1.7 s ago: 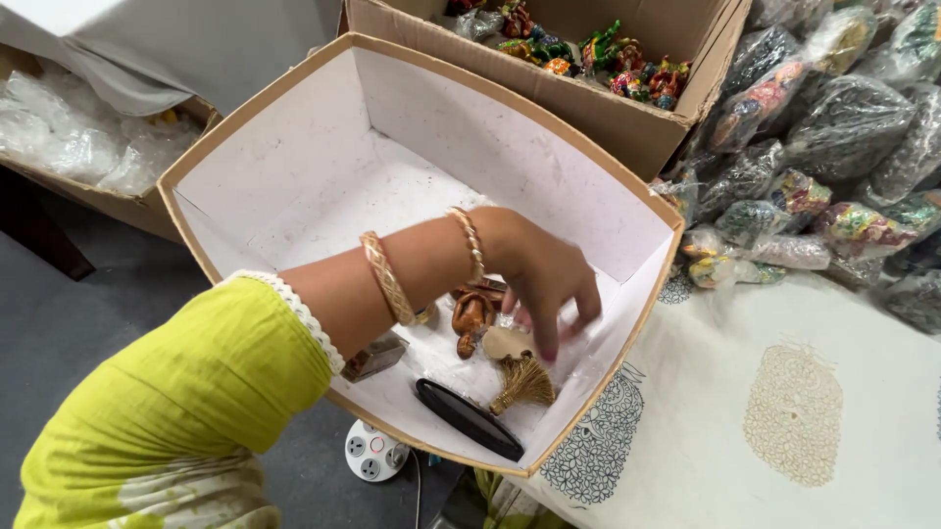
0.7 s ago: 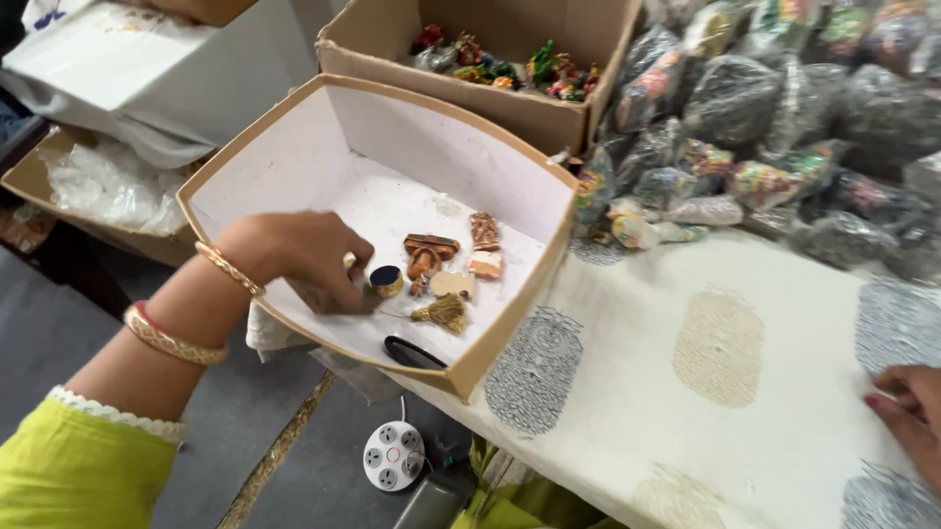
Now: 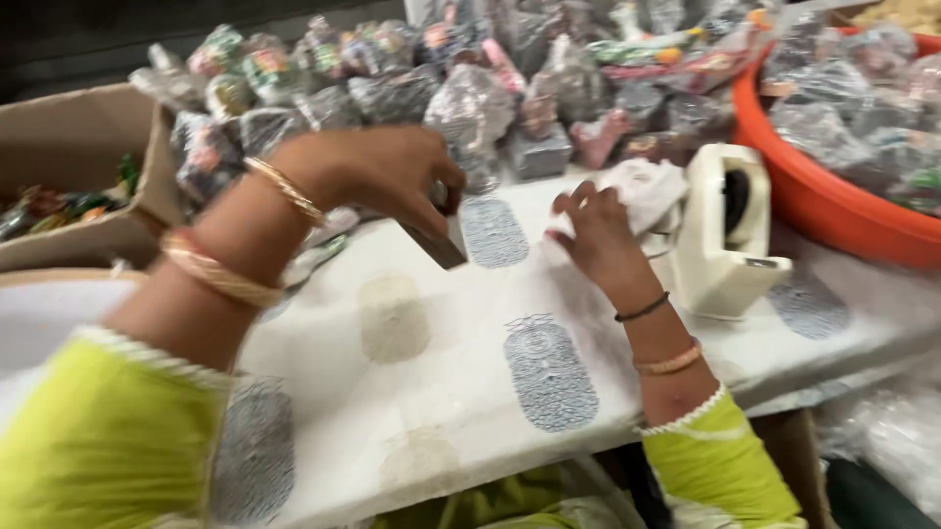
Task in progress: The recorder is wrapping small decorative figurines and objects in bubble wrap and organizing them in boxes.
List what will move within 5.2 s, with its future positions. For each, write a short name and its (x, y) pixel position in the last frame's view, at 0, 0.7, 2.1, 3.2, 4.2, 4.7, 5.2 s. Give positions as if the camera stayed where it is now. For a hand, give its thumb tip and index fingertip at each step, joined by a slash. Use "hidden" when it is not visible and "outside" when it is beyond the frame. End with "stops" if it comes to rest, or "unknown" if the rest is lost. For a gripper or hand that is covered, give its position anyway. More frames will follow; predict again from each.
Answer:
small ornate brass box: (438, 235) (468, 219) (460, 242) (486, 236) (490, 232) (491, 237) (495, 221)
white wiping cloth: (635, 198) (471, 252) (476, 199) (534, 234) (612, 229) stops
left hand: (441, 246)/(441, 210) (477, 269)/(476, 186) (458, 205)/(489, 230) (505, 269)/(481, 200) (494, 265)/(487, 204) (492, 274)/(494, 215) (488, 259)/(491, 194)
right hand: (550, 236)/(558, 209) (492, 248)/(491, 223) (462, 237)/(469, 194) (515, 200)/(523, 215) (510, 266)/(503, 203) (508, 271)/(502, 215) (509, 262)/(521, 210)

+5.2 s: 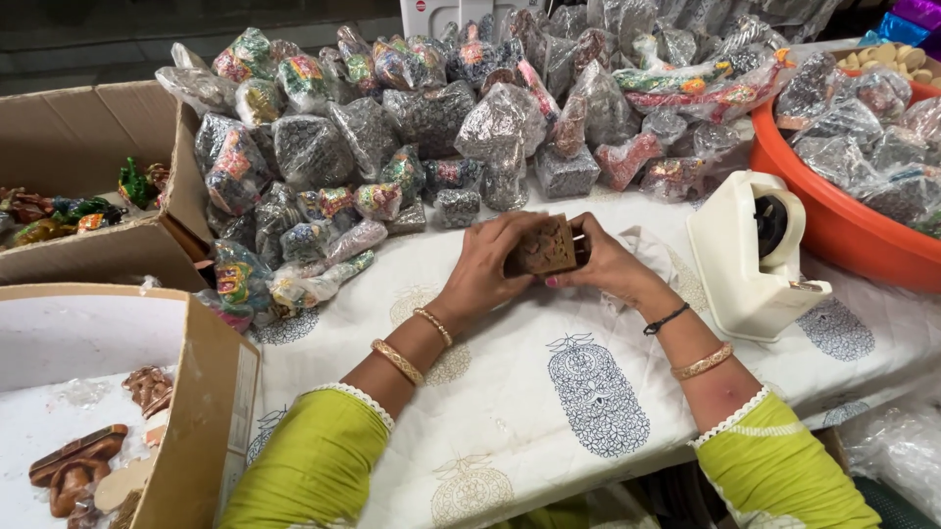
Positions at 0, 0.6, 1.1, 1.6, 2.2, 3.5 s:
small ornate brass box: (544, 247) (541, 243) (544, 259) (544, 254) (527, 260) (530, 258)
white wiping cloth: (644, 257) (644, 257) (644, 257) (644, 257) (610, 244) (603, 250)
left hand: (532, 284)/(543, 220) (507, 271)/(539, 270) (520, 280)/(548, 225) (546, 297)/(540, 224) (542, 304)/(521, 227) (518, 292)/(533, 242)
right hand: (549, 288)/(560, 236) (556, 289)/(573, 221) (553, 289)/(560, 235) (553, 265)/(566, 241) (587, 246)/(598, 225) (588, 255)/(602, 211)

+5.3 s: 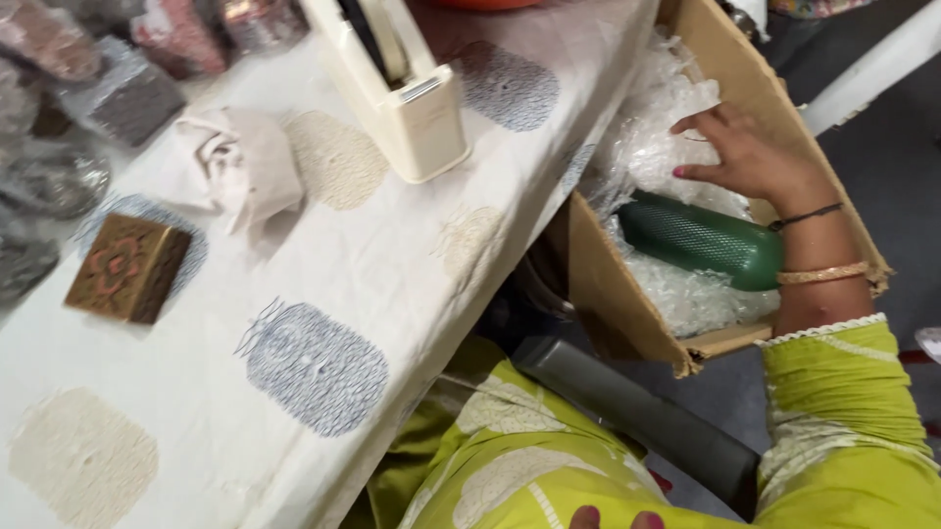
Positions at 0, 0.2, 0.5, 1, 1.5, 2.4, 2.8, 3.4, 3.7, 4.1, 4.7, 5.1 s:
small crumpled bubble wrap piece: hidden hidden hidden hidden hidden hidden hidden hidden (708, 176) (719, 194) (712, 211) (702, 212)
right hand: (678, 171)/(680, 130) (680, 194)/(676, 145) (679, 272)/(662, 244) (684, 252)/(663, 213) (690, 213)/(670, 195) (697, 208)/(688, 195) (681, 242)/(680, 200) (694, 191)/(694, 179) (720, 165)/(728, 168) (738, 169)/(738, 147) (741, 183)/(727, 165) (728, 192)/(717, 164)

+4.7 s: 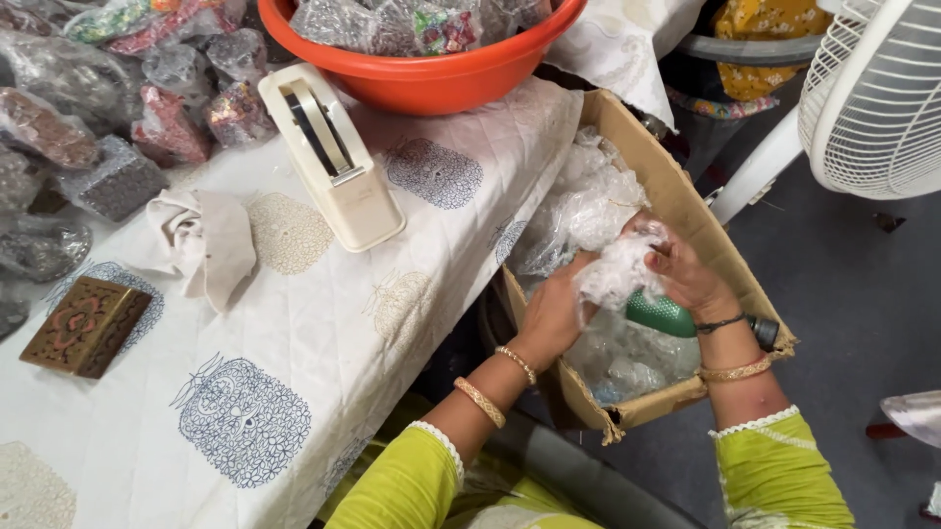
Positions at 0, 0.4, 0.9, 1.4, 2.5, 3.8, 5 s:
small crumpled bubble wrap piece: (620, 270) (610, 271) (607, 239) (631, 231) (612, 227) (309, 166) (230, 277)
left hand: (599, 300)/(596, 259) (595, 294)/(585, 254) (575, 265)/(573, 245) (599, 305)/(595, 283) (584, 286)/(562, 239) (283, 200)/(264, 154) (204, 263)/(208, 243)
right hand: (643, 247)/(633, 232) (628, 254)/(618, 231) (669, 207)/(663, 203) (652, 228)/(661, 212) (667, 219)/(645, 205) (605, 243)/(602, 246) (388, 194)/(375, 186)

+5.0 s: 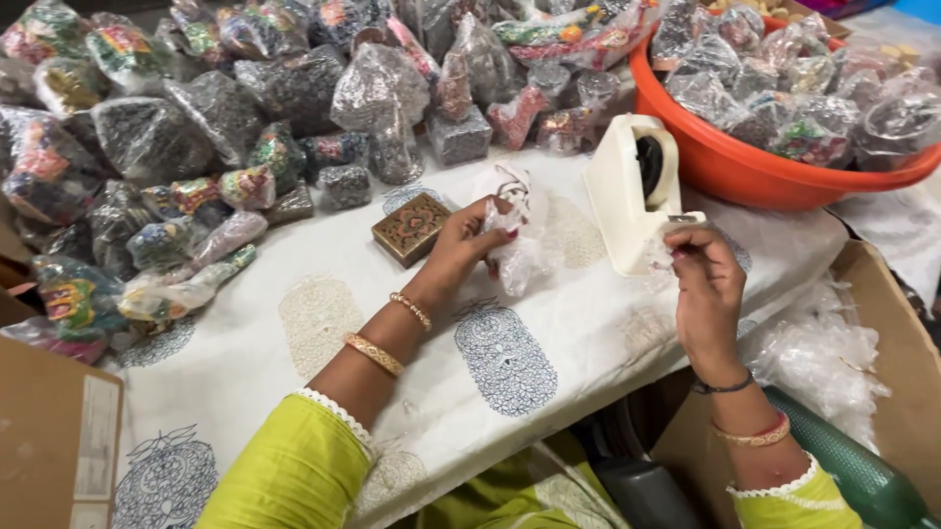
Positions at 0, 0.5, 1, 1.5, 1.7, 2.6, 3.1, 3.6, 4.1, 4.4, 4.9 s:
small crumpled bubble wrap piece: (520, 253) (557, 280) (519, 265) (563, 287) (558, 278) (579, 262) (579, 282) (759, 291) hidden hidden hidden
left hand: (513, 234)/(518, 220) (536, 268)/(553, 244) (525, 240)/(518, 237) (566, 281)/(562, 269) (555, 276)/(551, 251) (523, 234)/(511, 227) (549, 271)/(548, 230) (513, 255)/(515, 233) (515, 265)/(522, 246) (515, 269)/(522, 253) (519, 273)/(523, 261)
right hand: (680, 253)/(675, 242) (596, 290)/(595, 254) (604, 295)/(603, 279) (566, 291)/(570, 260) (576, 269)/(573, 248) (629, 246)/(636, 226) (583, 263)/(578, 245) (797, 292)/(805, 269) (754, 457)/(739, 425) (732, 460)/(728, 457) (739, 454)/(723, 426)

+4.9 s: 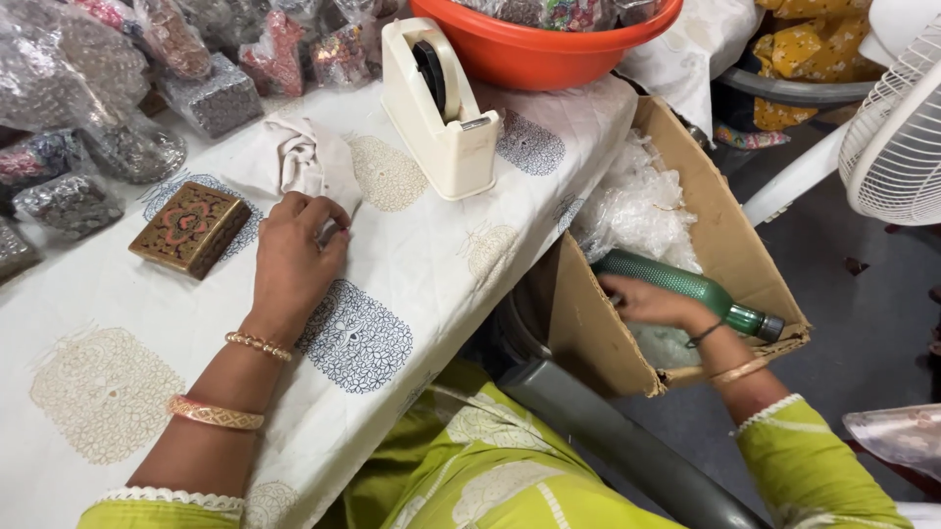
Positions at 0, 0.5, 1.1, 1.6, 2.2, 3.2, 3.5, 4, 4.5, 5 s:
long clear bubble wrap piece: hidden (667, 186) (656, 208) (623, 230) (606, 201) (587, 229) (589, 228) (632, 264) (529, 76) (345, 36)
left hand: (343, 236)/(342, 222) (342, 239)/(341, 224) (335, 236)/(335, 218) (424, 249)/(437, 229) (612, 266)/(632, 234) (596, 258)/(576, 266) (592, 273)/(588, 256) (624, 317)/(628, 297) (450, 140)/(461, 133) (273, 95)/(270, 94)
right hand: (608, 313)/(591, 295) (675, 206)/(678, 189) (684, 194)/(693, 190) (648, 213)/(638, 195) (642, 213)/(619, 186) (601, 215)/(593, 213) (596, 213)/(595, 205) (601, 236)/(606, 227) (582, 248)/(571, 237) (618, 191)/(618, 198)

